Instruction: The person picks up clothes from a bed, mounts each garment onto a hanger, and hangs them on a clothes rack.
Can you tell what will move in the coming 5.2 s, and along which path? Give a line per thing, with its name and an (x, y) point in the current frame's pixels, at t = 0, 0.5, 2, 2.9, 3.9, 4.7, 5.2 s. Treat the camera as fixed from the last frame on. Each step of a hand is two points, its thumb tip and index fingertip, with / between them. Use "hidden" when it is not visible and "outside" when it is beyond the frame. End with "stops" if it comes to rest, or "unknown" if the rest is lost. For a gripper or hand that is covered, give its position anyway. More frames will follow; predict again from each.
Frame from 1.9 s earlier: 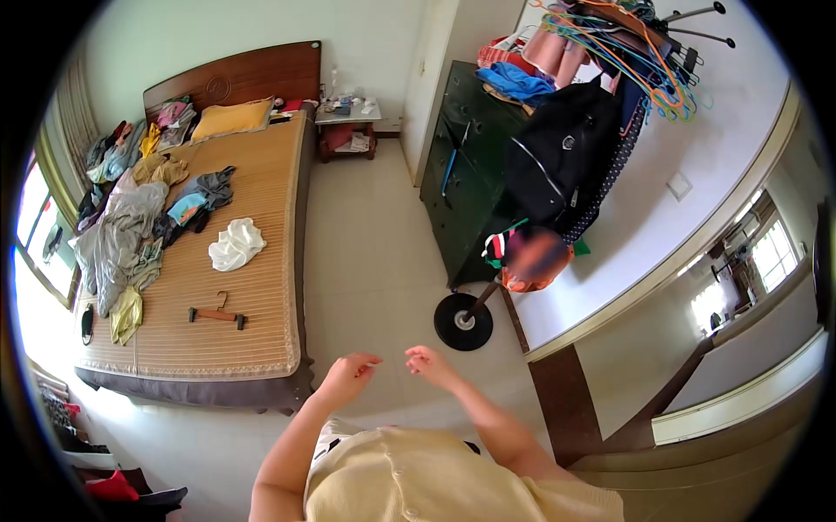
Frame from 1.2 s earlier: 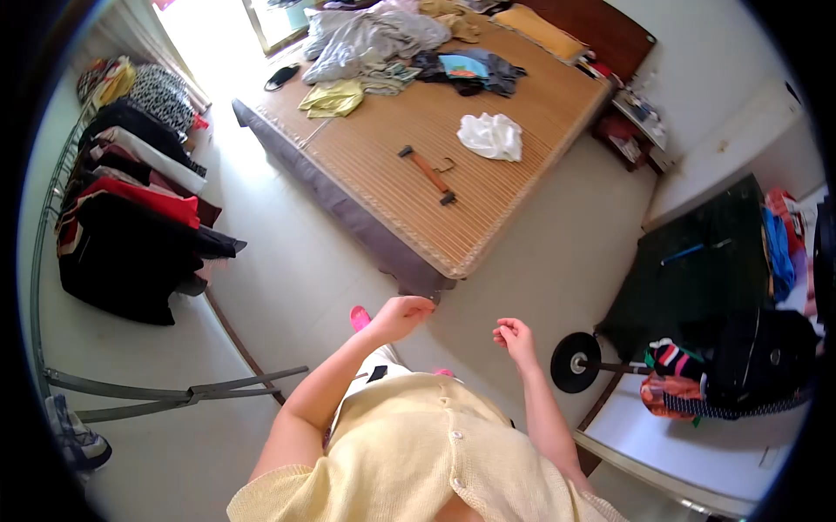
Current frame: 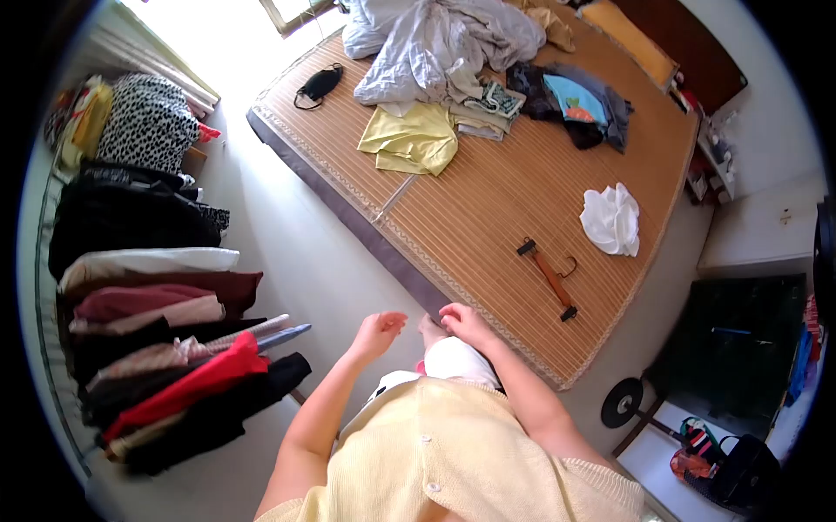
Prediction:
white undergarment: (462, 78) (462, 78) (538, 170) (526, 283) outside outside (699, 511)
left hand: (399, 325)/(406, 319) (420, 219)/(423, 204) (444, 171)/(442, 158) (476, 231)/(483, 226) (619, 506)/(632, 461) (680, 516)/(678, 511) (726, 492)/(728, 493)
right hand: (445, 318)/(442, 312) (456, 228)/(455, 225) (530, 188)/(536, 185) (602, 300)/(595, 290) outside outside/(629, 521) (707, 521)/(709, 517)

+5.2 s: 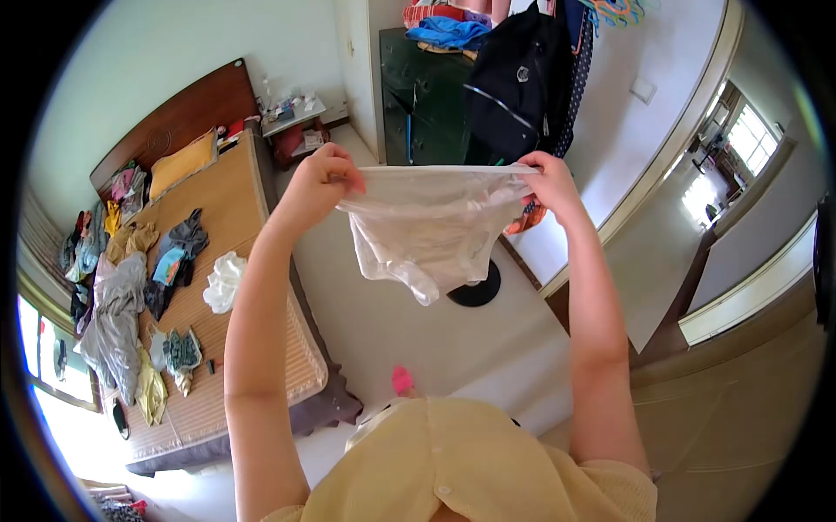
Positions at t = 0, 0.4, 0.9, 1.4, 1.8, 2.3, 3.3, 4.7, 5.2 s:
white undergarment: (428, 224) (439, 117) (439, 89) (451, 80) (385, 102) (333, 158) outside hidden hidden
blue wire hanger: hidden hidden hidden outside (522, 59) (383, 142) (189, 494) hidden hidden
left hand: (345, 186)/(355, 175) (361, 86)/(371, 59) (442, 30)/(453, 7) (428, 30)/(440, 5) (351, 57)/(373, 33) (300, 139)/(311, 110) (151, 507)/outside unknown
right hand: (518, 172)/(516, 168) (521, 125)/(521, 126) outside outside (606, 77)/(598, 76) (468, 157)/(465, 150) (258, 455)/(247, 453) unknown

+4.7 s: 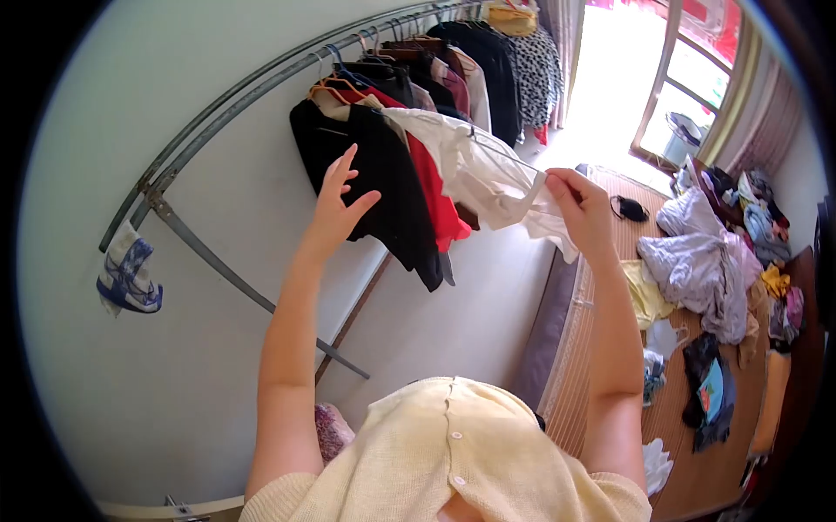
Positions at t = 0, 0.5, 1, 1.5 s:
white undergarment: (483, 176) (442, 212) (359, 169) (336, 162)
blue wire hanger: (477, 144) (423, 162) (345, 137) (333, 126)
left hand: (378, 195)/(359, 148) (344, 173)/(348, 170) (287, 164)/(287, 157) (286, 129)/(286, 131)
right hand: (549, 184)/(545, 179) (501, 166)/(500, 167) (406, 132)/(407, 137) (379, 134)/(381, 121)

